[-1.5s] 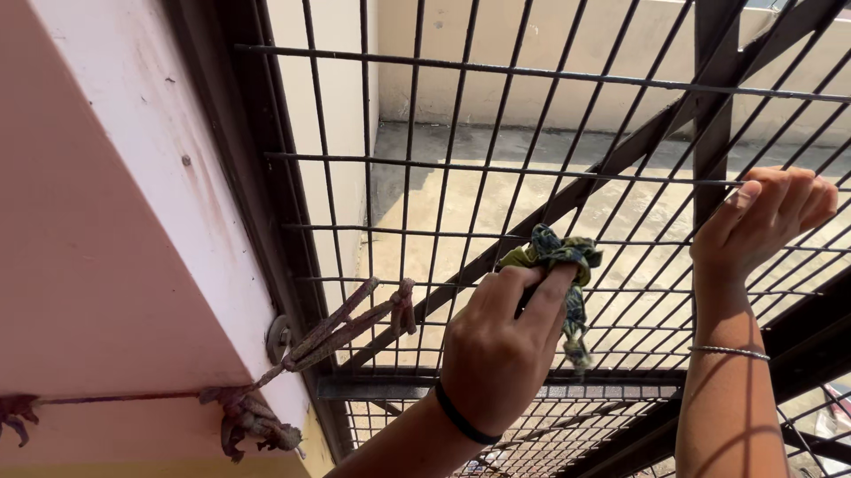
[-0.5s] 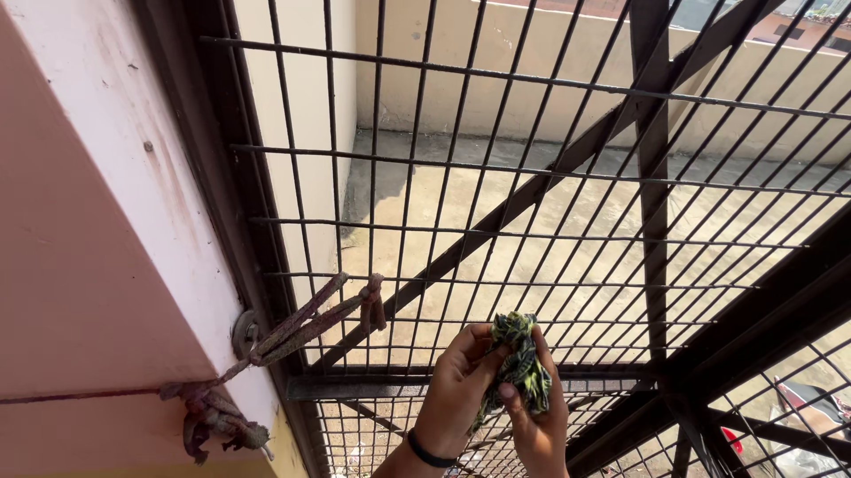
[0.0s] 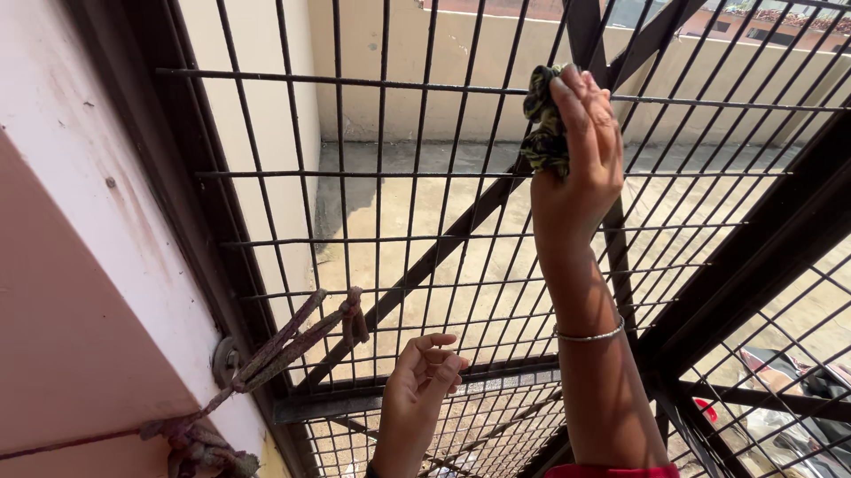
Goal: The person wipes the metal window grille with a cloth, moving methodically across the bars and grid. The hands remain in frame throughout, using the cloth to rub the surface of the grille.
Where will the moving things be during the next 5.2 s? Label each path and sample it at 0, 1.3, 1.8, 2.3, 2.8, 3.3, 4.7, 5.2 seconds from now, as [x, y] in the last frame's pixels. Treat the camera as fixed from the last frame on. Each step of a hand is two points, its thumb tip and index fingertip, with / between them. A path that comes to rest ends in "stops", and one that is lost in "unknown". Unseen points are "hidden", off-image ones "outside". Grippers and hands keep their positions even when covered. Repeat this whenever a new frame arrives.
green and dark blue patterned cloth: [547, 119] [566, 217] [622, 282] [586, 254] [703, 149] [603, 238] [540, 378] [815, 95]
left hand: [456, 359]/[454, 345] [469, 158]/[434, 171] [469, 161]/[434, 174] [465, 159]/[432, 175] [466, 165]/[433, 177] [466, 164]/[433, 175] [465, 171]/[436, 180] [461, 169]/[429, 179]
right hand: [565, 128]/[564, 98] [568, 228]/[572, 210] [622, 281]/[639, 263] [584, 278]/[568, 249] [715, 159]/[739, 129] [589, 278]/[578, 251] [547, 400]/[543, 366] [823, 99]/[833, 103]

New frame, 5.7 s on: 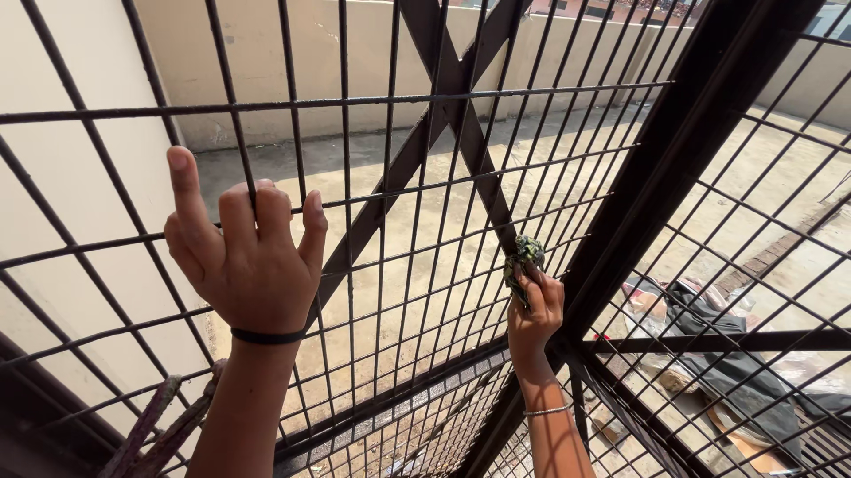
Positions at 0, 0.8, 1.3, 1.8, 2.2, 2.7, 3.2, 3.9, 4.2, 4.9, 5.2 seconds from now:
green and dark blue patterned cloth: [524, 264] [593, 140] [513, 341] [695, 63] [576, 239] [629, 243] [645, 143] [583, 253] [553, 300] [574, 224] [508, 326]
left hand: [301, 201]/[268, 211] [301, 200]/[266, 212] [293, 209]/[267, 215] [292, 203]/[261, 214] [300, 201]/[262, 209] [297, 202]/[262, 211] [298, 202]/[258, 212] [316, 188]/[270, 197] [316, 183]/[270, 198] [310, 182]/[272, 202] [306, 183]/[269, 203]
right hand: [523, 279]/[522, 270] [606, 149]/[600, 142] [523, 351]/[516, 337] [683, 72]/[685, 49] [574, 257]/[573, 239] [620, 253]/[636, 234] [623, 148]/[629, 124] [578, 260]/[581, 245] [544, 312]/[551, 305] [564, 226]/[569, 219] [502, 334]/[506, 329]

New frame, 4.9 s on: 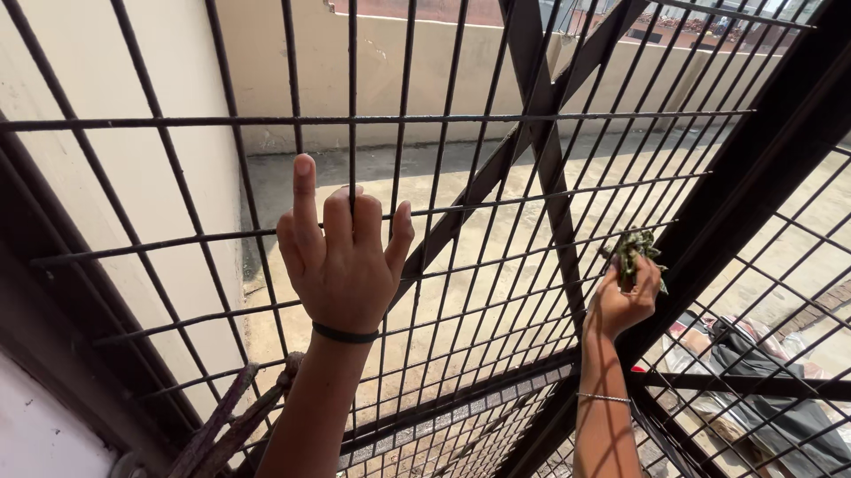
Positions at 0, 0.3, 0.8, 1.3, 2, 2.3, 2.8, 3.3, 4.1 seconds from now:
green and dark blue patterned cloth: [634, 255] [553, 354] [776, 233] [431, 99] [617, 98] [710, 108] outside [584, 143] [813, 17]
right hand: [623, 257]/[630, 249] [546, 361]/[551, 356] [711, 246]/[763, 249] [404, 166]/[386, 135] [614, 129]/[610, 122] [693, 130]/[716, 112] [161, 228]/[103, 209] [574, 182]/[570, 165] [759, 19]/outside

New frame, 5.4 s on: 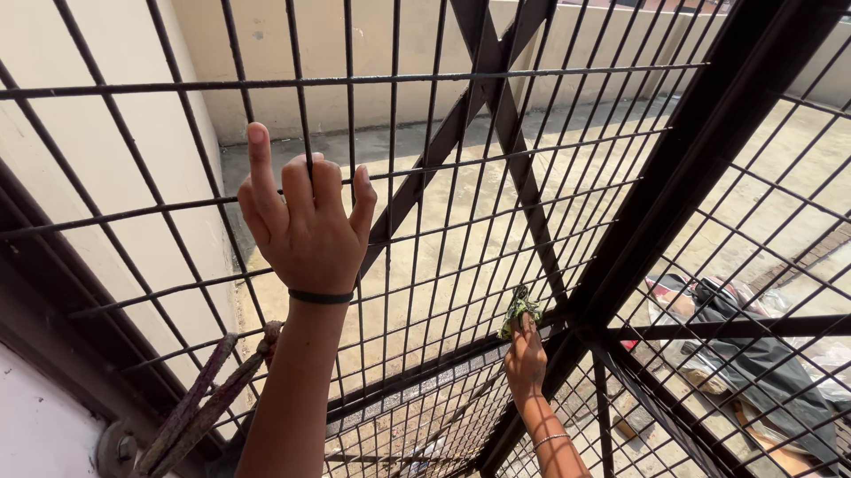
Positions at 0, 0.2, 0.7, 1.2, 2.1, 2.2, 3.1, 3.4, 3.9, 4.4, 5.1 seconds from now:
green and dark blue patterned cloth: [520, 313] [522, 313] [507, 352] outside [554, 333] [548, 334] [598, 234] [548, 320] [642, 127] [535, 193] [562, 286]
right hand: [522, 337]/[517, 330] [521, 343]/[517, 322] [528, 364]/[514, 347] [723, 27]/outside [554, 351]/[552, 331] [562, 352]/[555, 332] [583, 265]/[585, 244] [544, 340]/[543, 333] [678, 180]/[653, 135] [525, 219]/[517, 193] [583, 299]/[572, 279]

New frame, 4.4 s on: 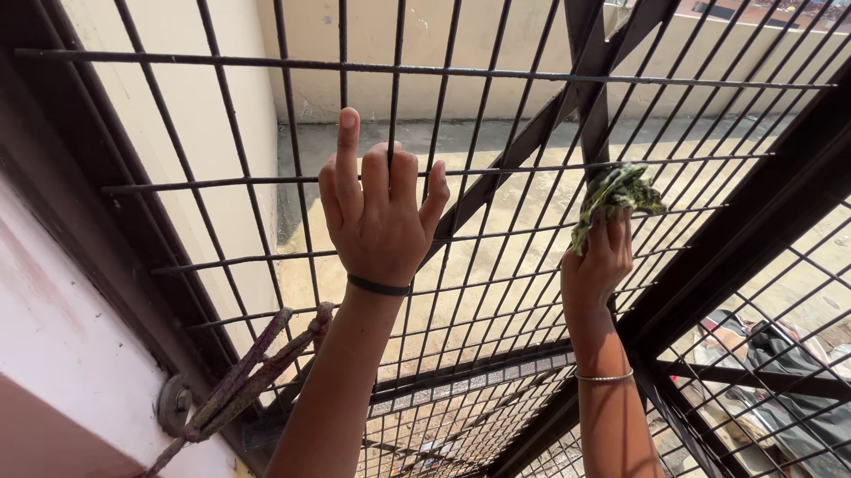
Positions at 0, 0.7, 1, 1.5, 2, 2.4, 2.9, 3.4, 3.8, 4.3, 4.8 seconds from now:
green and dark blue patterned cloth: [614, 202] [622, 304] outside [711, 201] [566, 321] [616, 164] [453, 250] [471, 159] [417, 44] [388, 356] outside
left hand: [436, 159]/[400, 166] [433, 159]/[398, 168] [437, 161]/[402, 169] [432, 166]/[400, 172] [457, 218]/[439, 180] [559, 214]/[584, 182] [443, 299]/[459, 273] [458, 251]/[466, 230] [417, 121]/[438, 94] [394, 374]/[402, 354] [286, 55]/outside
right hand: [598, 228]/[594, 200] [644, 321]/[634, 298] [810, 124]/[845, 56] [674, 231]/[694, 200] [565, 338]/[557, 339] [691, 262]/[656, 213] [589, 77]/[603, 4] [561, 74]/[596, 20] [562, 77]/[598, 26] [561, 74]/[595, 14] [561, 78]/[593, 25]

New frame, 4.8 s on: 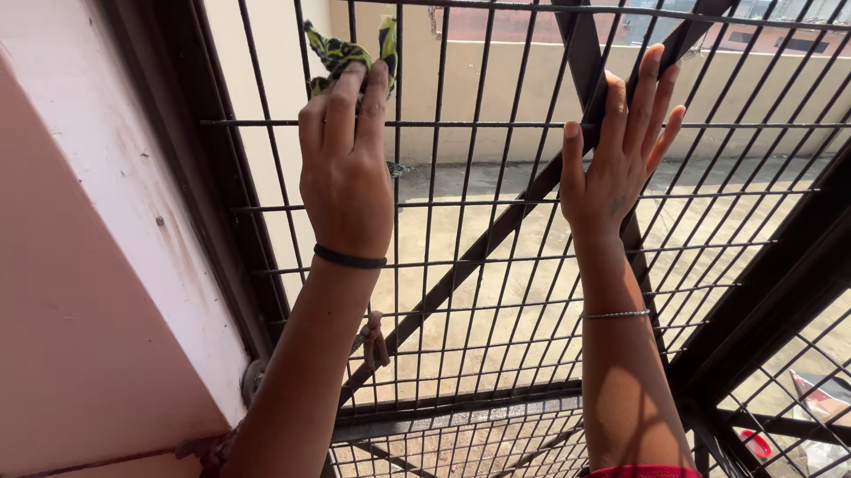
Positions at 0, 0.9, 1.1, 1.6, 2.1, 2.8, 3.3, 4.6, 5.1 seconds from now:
green and dark blue patterned cloth: [351, 64] [270, 69] [263, 111] [272, 272] [459, 194] [431, 345] [461, 366] [343, 403] [457, 324]
left hand: [365, 117]/[376, 68] [309, 133]/[314, 92] [271, 126]/[282, 86] [291, 306]/[299, 268] [452, 202]/[466, 162] [425, 360]/[432, 337] [468, 400]/[460, 369] [337, 408]/[334, 388] [440, 319]/[455, 302]
right hand: [575, 123]/[603, 81] [584, 111]/[605, 83] [569, 114]/[598, 84] [579, 115]/[599, 81] [582, 128]/[620, 78] [567, 150]/[605, 104] [566, 152]/[603, 111] stops

